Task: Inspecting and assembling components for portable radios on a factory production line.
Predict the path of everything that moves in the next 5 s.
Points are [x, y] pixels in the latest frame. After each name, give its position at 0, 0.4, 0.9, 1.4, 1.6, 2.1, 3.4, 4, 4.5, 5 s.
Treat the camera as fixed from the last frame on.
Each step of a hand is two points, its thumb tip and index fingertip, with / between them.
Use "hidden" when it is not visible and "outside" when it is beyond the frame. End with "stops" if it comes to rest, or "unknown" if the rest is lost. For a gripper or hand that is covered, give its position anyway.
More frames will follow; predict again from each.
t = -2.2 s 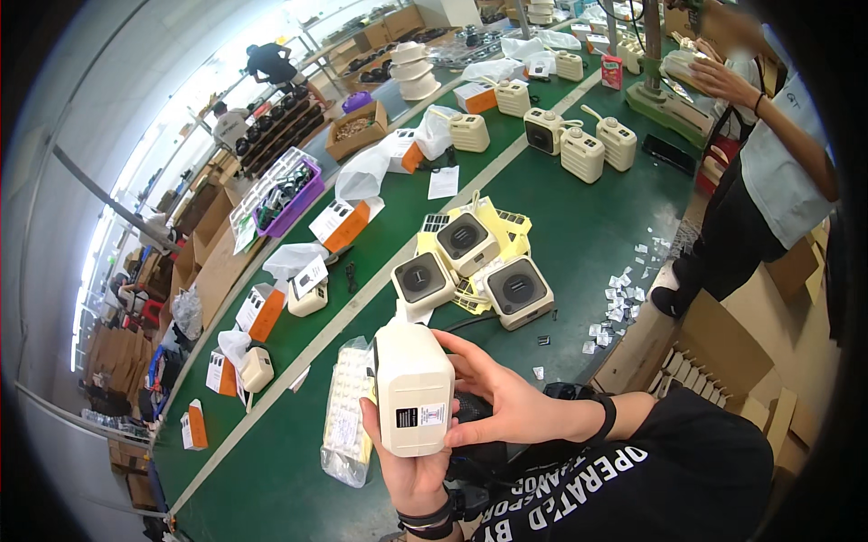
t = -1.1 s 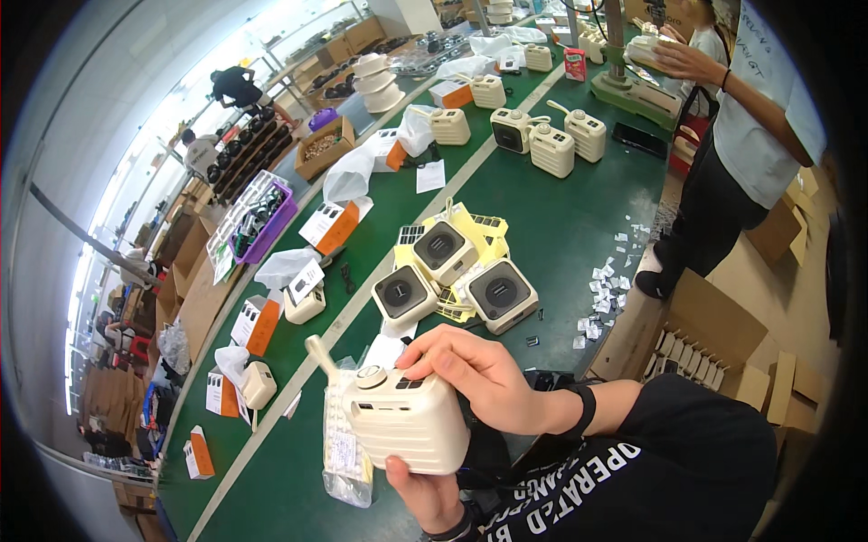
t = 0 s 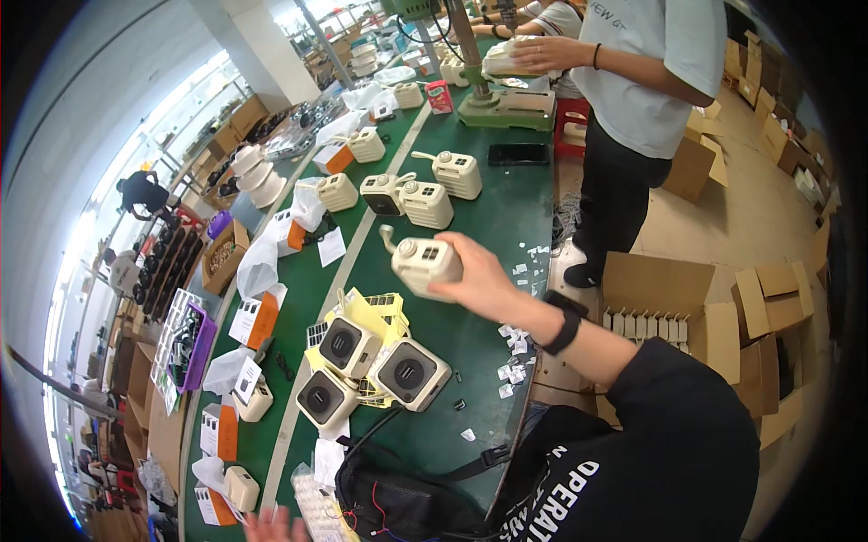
cream portable radio: [426, 266] [433, 249] [432, 254] [432, 254] [432, 254] [432, 254] [205, 292] [201, 312] [198, 321] [198, 321]
cream portable radio: [254, 400] [254, 400] [250, 380] [277, 429] [361, 456] [406, 518] hidden hidden outside outside
left hand: outside/[252, 509] [226, 393]/[204, 397] [250, 386]/[237, 396] [280, 458]/[270, 427] [427, 478]/[300, 471] [409, 538]/[359, 512] outside outside outside outside
right hand: [433, 289]/[439, 243] [444, 277]/[451, 231] [455, 290]/[464, 236] [442, 378]/[422, 315] [405, 514]/[374, 424] [445, 451]/[391, 387] [201, 297]/[212, 280] [203, 316]/[216, 295] outside/[256, 534] outside

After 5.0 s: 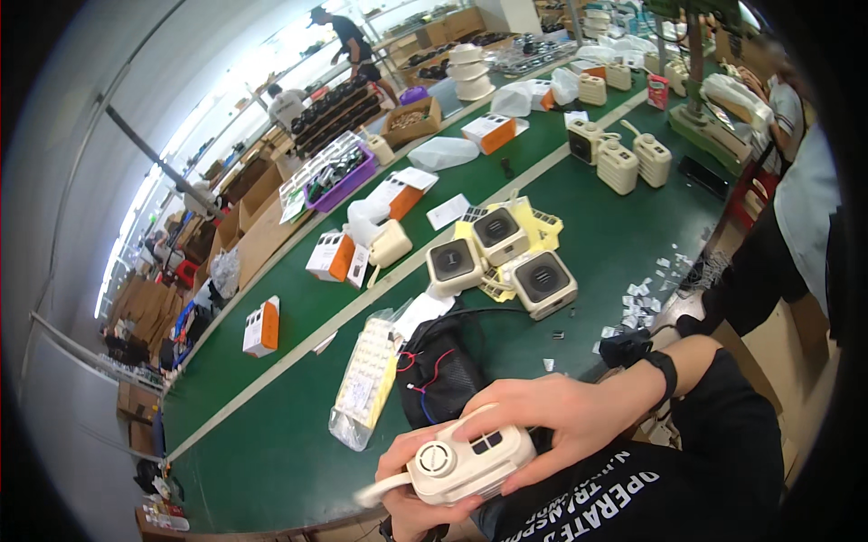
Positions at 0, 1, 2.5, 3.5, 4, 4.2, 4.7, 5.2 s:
cream portable radio: [471, 462] [464, 345] [471, 335] [485, 231] [499, 129] [508, 125] [506, 138] [506, 138]
cream portable radio: [388, 244] [388, 244] [388, 244] [388, 244] [388, 244] [388, 244] [467, 189] [454, 167]
white plastic bag: [366, 220] [366, 220] [366, 220] [366, 220] [366, 220] [366, 220] [366, 220] [420, 143]
left hand: [486, 501]/[423, 433] [434, 398]/[378, 344] [414, 369]/[438, 339] [397, 319]/[458, 311] [383, 512]/[451, 491] [358, 504]/[423, 485] [341, 479]/[386, 472] [342, 424]/[362, 405]
right hand: [508, 484]/[460, 430] [503, 389]/[469, 302] [477, 308]/[456, 301] [477, 245]/[470, 280] [503, 139]/[511, 144] [502, 145]/[530, 127] [470, 205]/[457, 166] [460, 191]/[446, 142]

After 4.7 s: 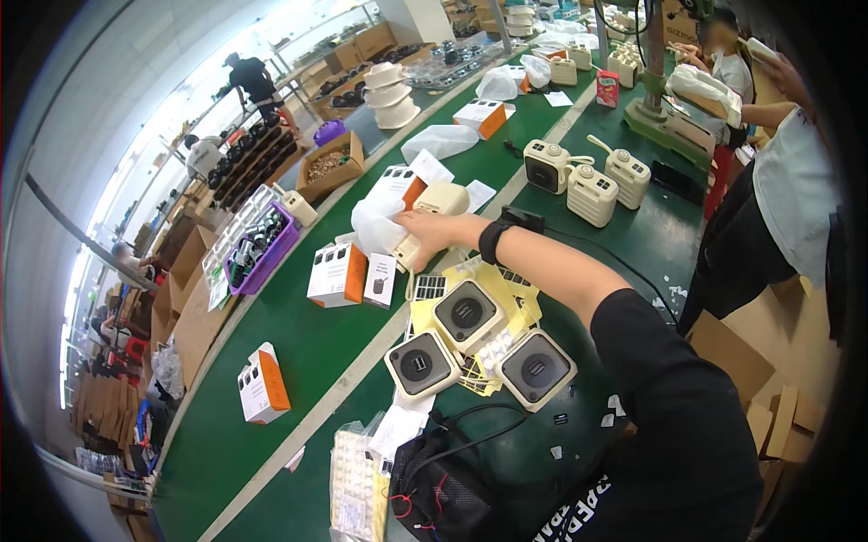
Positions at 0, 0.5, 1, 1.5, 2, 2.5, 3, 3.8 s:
cream portable radio: [415, 249] [401, 249] [511, 510] [518, 533] [499, 535] [487, 538] [498, 537] [530, 537]
white plastic bag: [377, 222] [346, 209] [374, 406] stops
left hand: outside outside outside/[386, 494] outside/[440, 485] outside/[415, 507] outside/[400, 541] outside/[417, 537] outside/[436, 512]
right hand: [420, 266]/[396, 219] [411, 265]/[385, 207] [534, 458]/[451, 460] [528, 451]/[475, 480] [540, 477]/[535, 464] [530, 540]/outside outside/[572, 540] [562, 541]/[572, 526]

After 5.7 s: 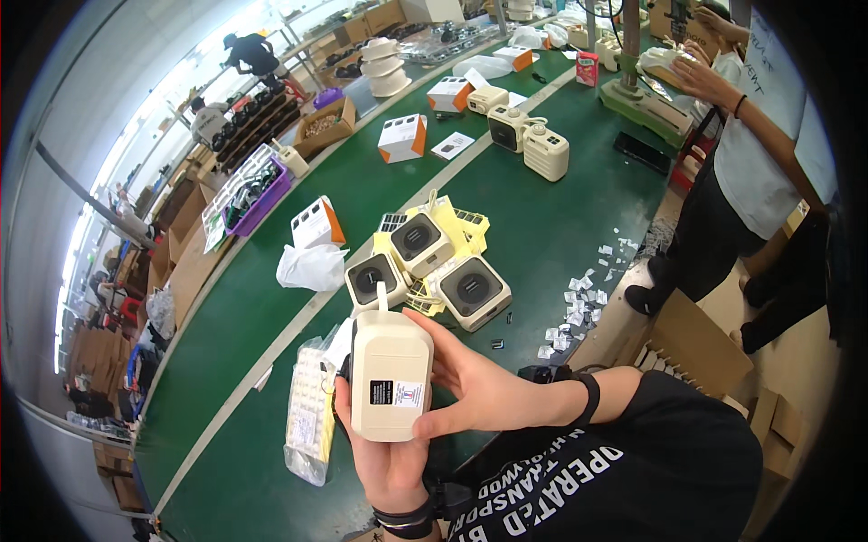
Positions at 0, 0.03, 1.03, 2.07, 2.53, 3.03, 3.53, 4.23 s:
cream portable radio: [391, 375] [390, 374] [397, 386] [579, 171] [561, 191] stops
cream portable radio: [473, 291] [473, 291] [473, 291] [473, 291] [461, 289] [461, 315] [451, 333] [414, 384]
left hand: [343, 388]/[367, 355] [343, 388]/[365, 354] [372, 434]/[357, 376] [400, 441]/[367, 389] [406, 440]/[376, 391] [399, 434]/[375, 392] [375, 430]/[352, 396] [402, 425]/[361, 382]
right hand: [414, 429]/[405, 315] [411, 431]/[403, 316] [430, 421]/[421, 310] [569, 189]/[601, 160] [446, 318]/[477, 255] [458, 336]/[471, 291] [466, 362]/[461, 295] [430, 426]/[421, 330]

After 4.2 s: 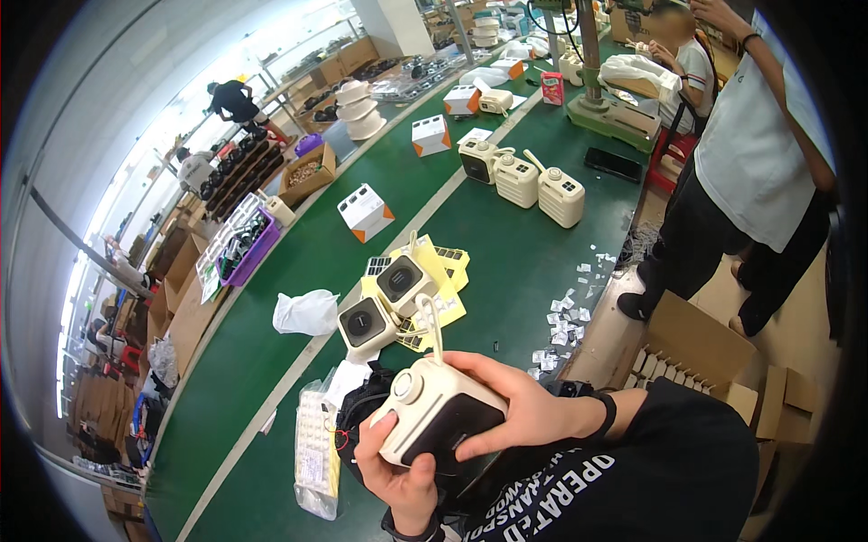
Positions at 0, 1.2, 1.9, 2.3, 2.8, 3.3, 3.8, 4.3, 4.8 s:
cream portable radio: [441, 413] [378, 426] [370, 455] [396, 453] [537, 267] [572, 189] stops
cream portable radio: [406, 285] [406, 285] [406, 285] [406, 285] [406, 285] [406, 285] [382, 290] [385, 304] [389, 322]
left hand: [432, 459]/[381, 419] [340, 468]/[317, 421] [322, 499]/[344, 417] [367, 495]/[377, 440] [396, 463]/[379, 415] [385, 481]/[374, 435] [387, 492]/[371, 444] [358, 489]/[361, 449] [333, 488]/[315, 457]
right hand: [461, 456]/[438, 357] [432, 462]/[392, 377] [421, 465]/[389, 401] [395, 413]/[377, 409] [536, 288]/[566, 252] [577, 190]/[604, 167] [368, 302]/[383, 282] [377, 331]/[373, 277] [401, 359]/[409, 297]

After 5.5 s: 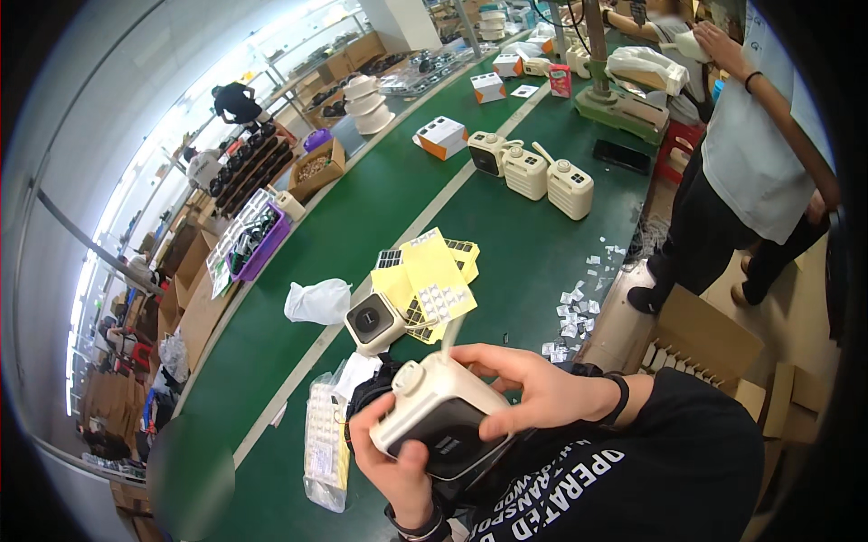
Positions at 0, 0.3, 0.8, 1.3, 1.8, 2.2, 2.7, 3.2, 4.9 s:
cream portable radio: [441, 417] [431, 416] [411, 407] [416, 399] [429, 417] [427, 408] [418, 402] [421, 403] [388, 194]
white plastic bag: [317, 302] [317, 302] [317, 302] [317, 302] [317, 302] [317, 302] [317, 302] [317, 302] [314, 204]
left hand: [420, 441]/[383, 401] [379, 423]/[379, 387] [356, 419]/[401, 389] [363, 443]/[374, 395] [414, 466]/[384, 412] [383, 443]/[397, 393] [373, 423]/[405, 385] [388, 432]/[398, 389] [363, 492]/[330, 476]
right hand: [476, 433]/[443, 357] [464, 398]/[427, 352] [445, 451]/[414, 362] [446, 437]/[418, 355] [468, 391]/[447, 375] [487, 365]/[439, 352] [456, 423]/[435, 330] [450, 435]/[440, 330] [344, 245]/[354, 200]

